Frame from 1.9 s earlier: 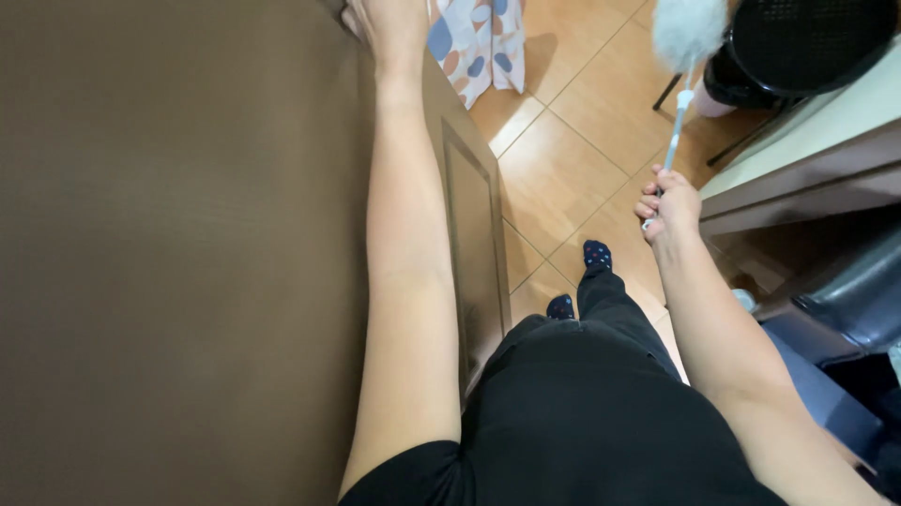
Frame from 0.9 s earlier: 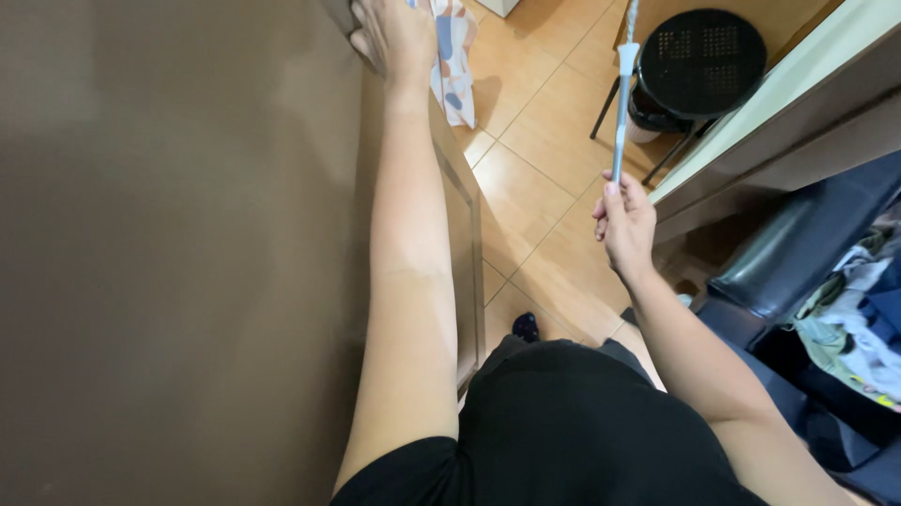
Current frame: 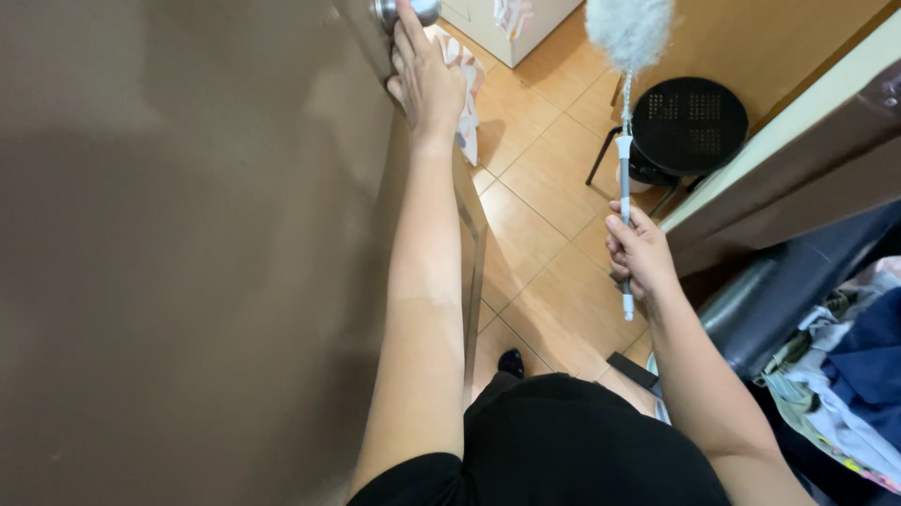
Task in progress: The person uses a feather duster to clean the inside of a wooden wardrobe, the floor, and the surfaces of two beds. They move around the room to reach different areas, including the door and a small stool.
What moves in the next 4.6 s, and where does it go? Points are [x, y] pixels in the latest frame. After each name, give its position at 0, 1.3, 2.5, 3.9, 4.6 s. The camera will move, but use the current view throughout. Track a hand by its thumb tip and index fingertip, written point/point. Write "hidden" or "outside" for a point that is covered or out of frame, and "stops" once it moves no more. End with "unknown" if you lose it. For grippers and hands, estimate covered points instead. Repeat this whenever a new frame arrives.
gray feather duster: [625, 141] [786, 25] outside outside [663, 151]
brown paneled door: [253, 267] [271, 95] stops
left hand: [450, 59]/outside outside outside [788, 15]/[779, 16] [609, 192]/[605, 196]
right hand: [612, 217]/[608, 206] [720, 87]/[701, 95] outside [757, 102]/[771, 90] [583, 173]/[581, 173]

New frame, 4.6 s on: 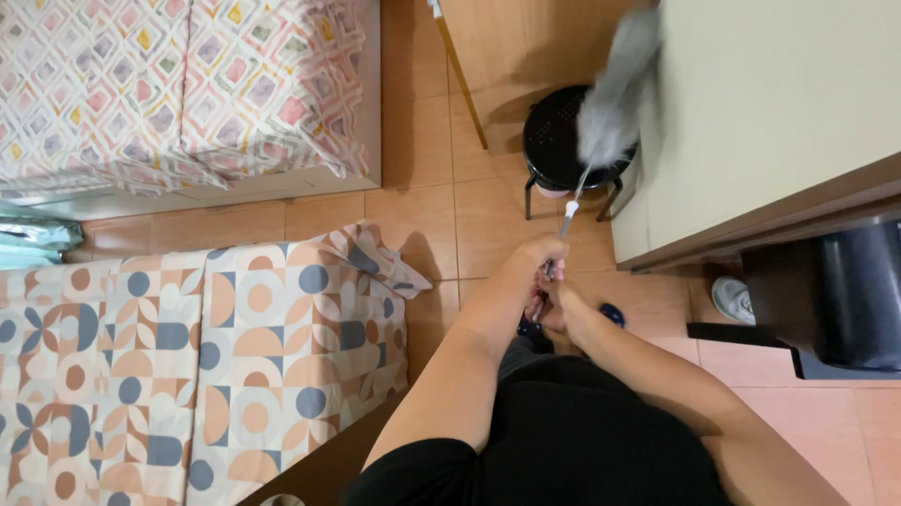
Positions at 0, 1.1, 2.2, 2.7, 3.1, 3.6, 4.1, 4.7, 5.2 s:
gray feather duster: [574, 201] [631, 180] hidden hidden hidden [617, 238] [569, 276] [552, 239] [560, 283]
left hand: [561, 259]/[561, 263] [500, 230]/[517, 223] [479, 267]/[482, 261] [521, 229]/[525, 224] [541, 232]/[546, 228] [528, 256]/[533, 257] [507, 285]/[512, 285] [481, 314]/[483, 312] [496, 311]/[497, 309]
right hand: [536, 277]/[538, 283] [634, 276]/[636, 282] unknown

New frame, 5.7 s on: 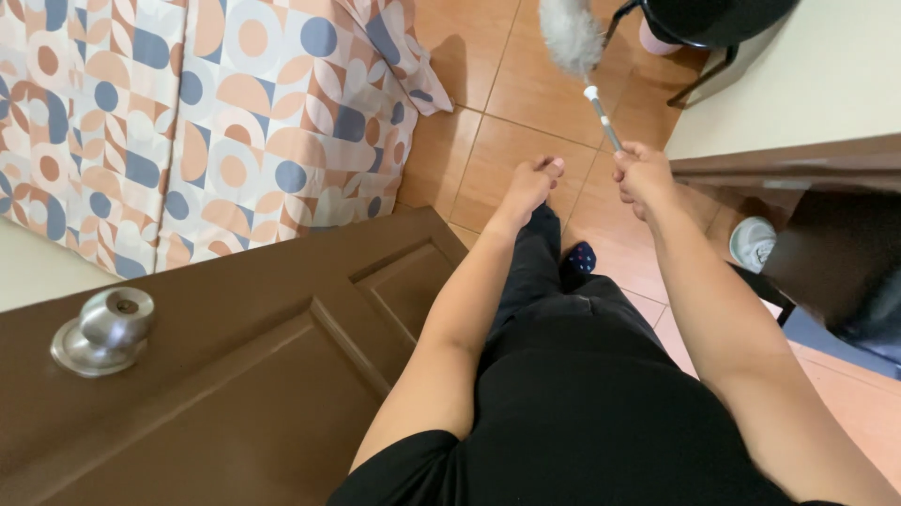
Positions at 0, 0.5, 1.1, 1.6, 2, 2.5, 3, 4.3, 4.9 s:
gray feather duster: [590, 90] [589, 21] [544, 22] [549, 105] [668, 186] [532, 76] [531, 107] [715, 139] [694, 99]
left hand: [562, 162]/[563, 164] [532, 100]/[536, 107] [487, 89]/[490, 99] [513, 142]/[517, 145] [569, 181]/[570, 181] [543, 199]/[546, 199] [487, 198]/[492, 199] [562, 159]/[561, 160] [566, 163]/[566, 164]
right hand: [618, 155]/[615, 147] [609, 69]/[609, 63] [560, 65]/[562, 64] [584, 117]/[583, 120] [661, 158]/[661, 149] [598, 122]/[588, 102] [550, 99]/[556, 98] [669, 231]/[671, 229] [654, 207]/[656, 210]

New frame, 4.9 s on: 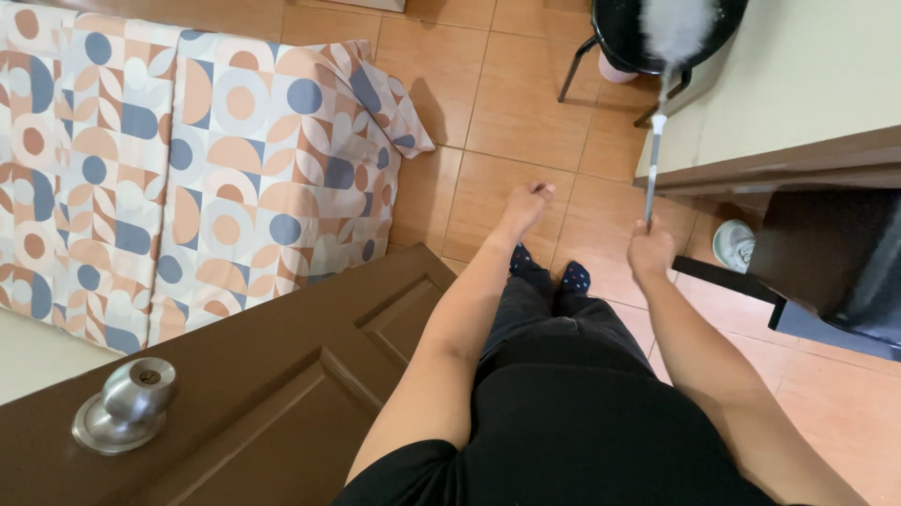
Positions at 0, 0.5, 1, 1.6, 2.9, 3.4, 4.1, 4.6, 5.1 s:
gray feather duster: [659, 121] [623, 20] outside [445, 16] outside outside outside outside outside
left hand: [553, 187]/[552, 188] [550, 181]/[552, 183] [535, 169]/[537, 171] [490, 154]/[502, 159] outside outside outside outside outside
right hand: [639, 219]/[640, 221] [659, 146]/[664, 146] [612, 92]/[603, 93] [487, 150]/[484, 161] outside outside outside outside outside

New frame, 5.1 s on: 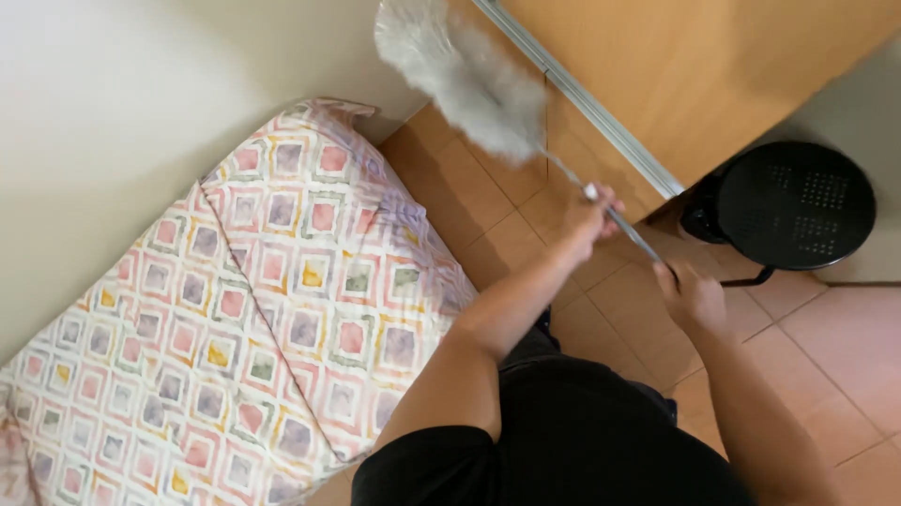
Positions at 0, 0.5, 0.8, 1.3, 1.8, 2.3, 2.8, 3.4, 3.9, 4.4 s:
gray feather duster: [577, 180] [623, 167] [671, 232] [622, 209] [510, 73] [430, 22] [502, 34] [638, 177] [745, 297] [833, 398]
left hand: [611, 191]/[611, 193] [645, 193]/[634, 170] [691, 269]/[683, 241] [642, 237]/[632, 213] [529, 95]/[515, 72] [449, 41]/[443, 22] [521, 42]/[513, 26] [660, 196]/[642, 167] [766, 333]/[752, 288] [859, 447]/[843, 422]
right hand: [658, 267]/[665, 267] [665, 271]/[670, 278] [702, 344]/[701, 360] [656, 320]/[667, 313] [548, 160]/[546, 160] [454, 89]/[448, 91] [526, 111]/[527, 116] [655, 290]/[656, 288] [742, 435]/[748, 431] outside

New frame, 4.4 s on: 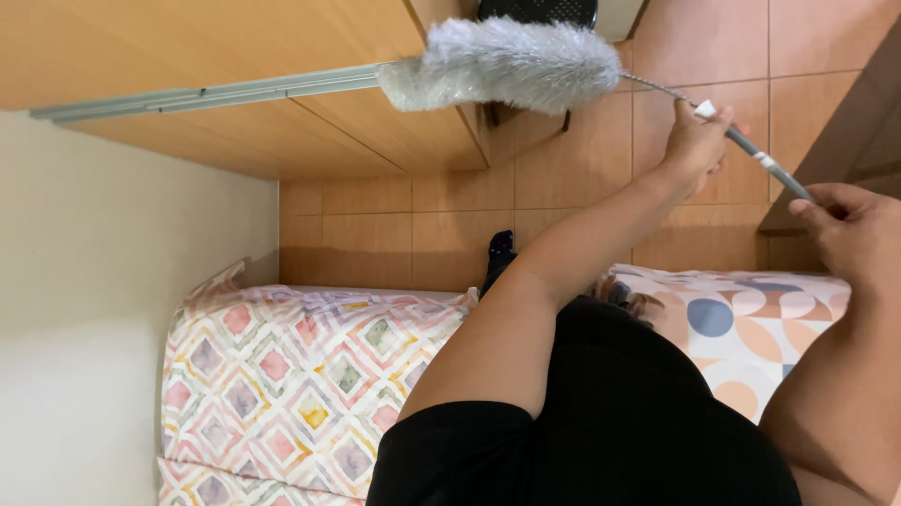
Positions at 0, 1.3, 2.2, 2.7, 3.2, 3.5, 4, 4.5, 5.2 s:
gray feather duster: [681, 98] [606, 130] [599, 96] [640, 107] [744, 168] outside outside outside outside
left hand: [729, 107]/[707, 105] [538, 163]/[532, 158] [565, 125]/[566, 126] [596, 116]/[599, 121] [666, 144]/[665, 147] [780, 235]/[780, 239] [868, 341]/[858, 341] outside outside
right hand: [795, 204]/[801, 201] [602, 205]/[604, 198] [602, 190]/[611, 168] [624, 198]/[636, 185] [693, 257]/[694, 265] [767, 335]/[768, 340] [855, 461]/[854, 460] outside outside

